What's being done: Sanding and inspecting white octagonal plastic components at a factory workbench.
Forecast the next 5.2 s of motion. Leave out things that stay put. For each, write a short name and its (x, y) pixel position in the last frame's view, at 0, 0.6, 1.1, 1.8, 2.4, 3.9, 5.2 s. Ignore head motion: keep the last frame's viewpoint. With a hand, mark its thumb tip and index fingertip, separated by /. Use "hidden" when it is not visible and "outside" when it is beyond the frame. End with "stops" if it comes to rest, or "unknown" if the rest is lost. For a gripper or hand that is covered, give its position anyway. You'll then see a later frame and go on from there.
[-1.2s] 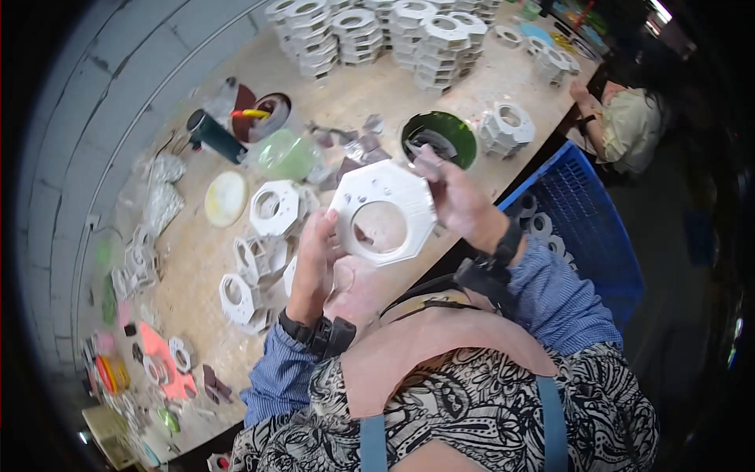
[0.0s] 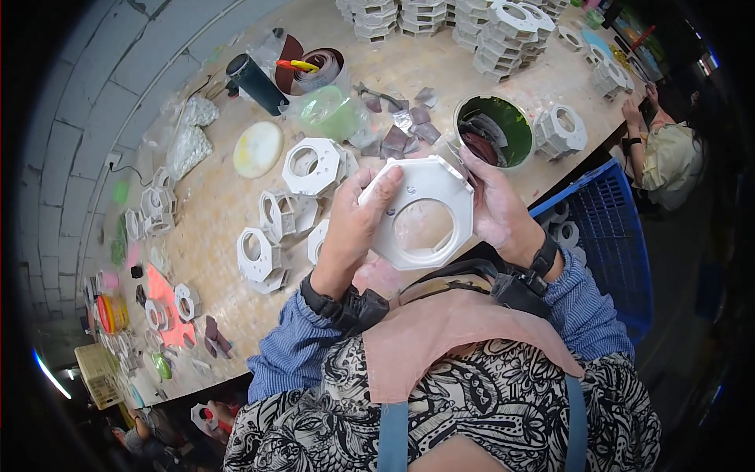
white octagonal plastic component: (416, 212) (407, 220) (388, 227) (393, 231) (369, 189) (370, 180) (381, 175)
small piece of brown sandpaper: (470, 177) (463, 190) (451, 196) (429, 160) (439, 161) (433, 155) (448, 152)
left hand: (390, 170)/(399, 185) (358, 204)/(380, 183) (333, 245)/(357, 193) (352, 268)/(371, 204) (350, 247)/(366, 185) (366, 244)/(361, 186) (357, 243)/(363, 195)
right hand: (466, 151)/(443, 154) (455, 158)/(432, 154) (440, 163)/(417, 157) (436, 143)/(418, 143) (445, 146)/(412, 141) (442, 134)/(426, 145) (446, 134)/(425, 137)

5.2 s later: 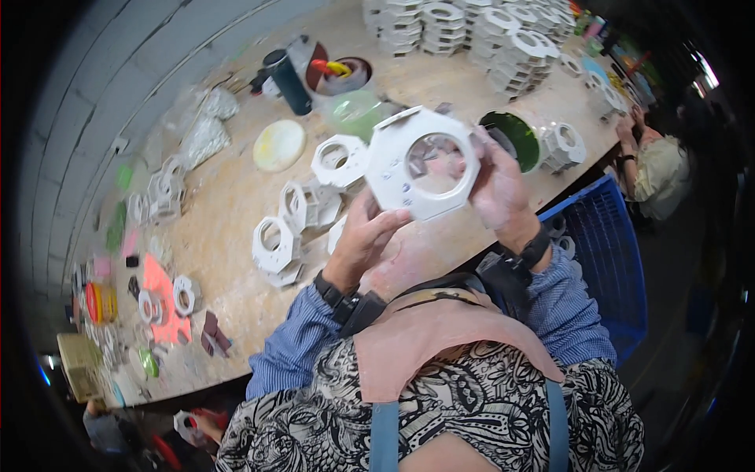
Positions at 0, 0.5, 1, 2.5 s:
white octagonal plastic component: (421, 164) (405, 178) (428, 178) (455, 180)
small piece of brown sandpaper: (478, 147) (459, 134) (491, 151) (511, 182)
left hand: (400, 221)/(399, 184) (393, 224)/(387, 187) (408, 222)/(397, 176) (448, 223)/(445, 195)
right hand: (476, 133)/(459, 134) (467, 135)/(446, 134) (493, 161)/(497, 137) (515, 173)/(501, 161)

